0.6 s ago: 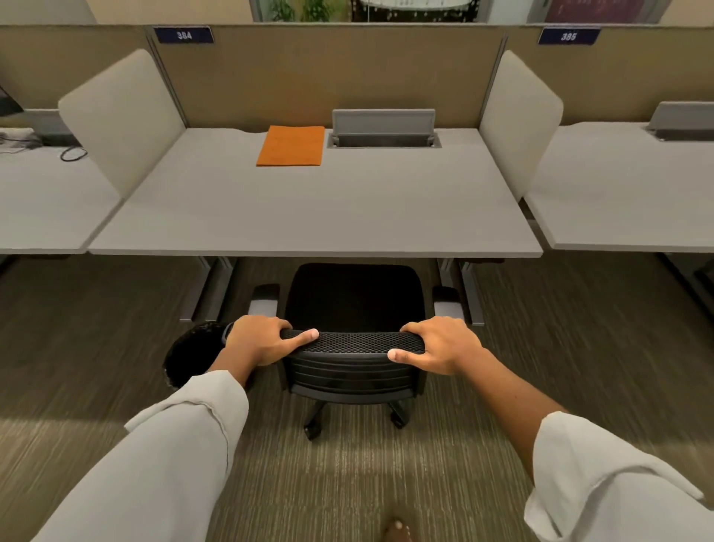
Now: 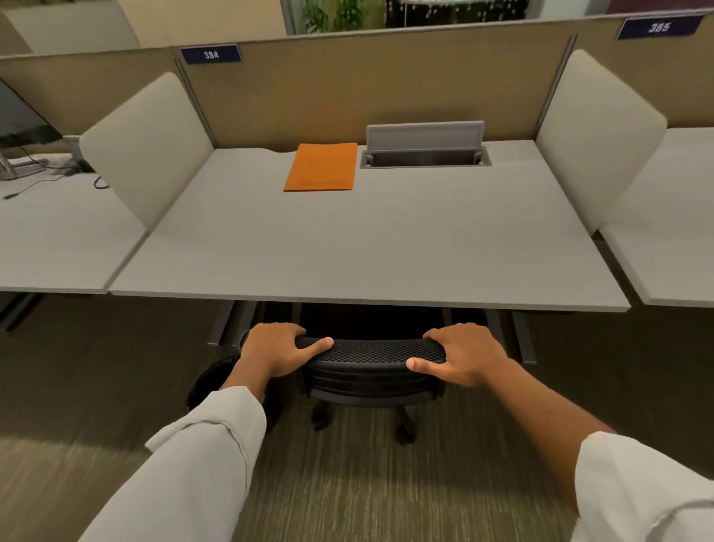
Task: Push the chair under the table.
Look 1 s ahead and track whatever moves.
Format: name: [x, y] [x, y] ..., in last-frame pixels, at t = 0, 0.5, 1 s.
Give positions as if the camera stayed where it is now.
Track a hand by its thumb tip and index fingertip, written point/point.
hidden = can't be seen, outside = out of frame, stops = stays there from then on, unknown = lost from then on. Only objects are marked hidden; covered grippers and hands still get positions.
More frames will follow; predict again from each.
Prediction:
black mesh office chair: [371, 369] [357, 321] [344, 315]
left hand: [331, 341]/[305, 345] [320, 295]/[297, 277] [312, 293]/[293, 269]
right hand: [409, 358]/[425, 341] [391, 310]/[407, 298] [378, 300]/[402, 269]

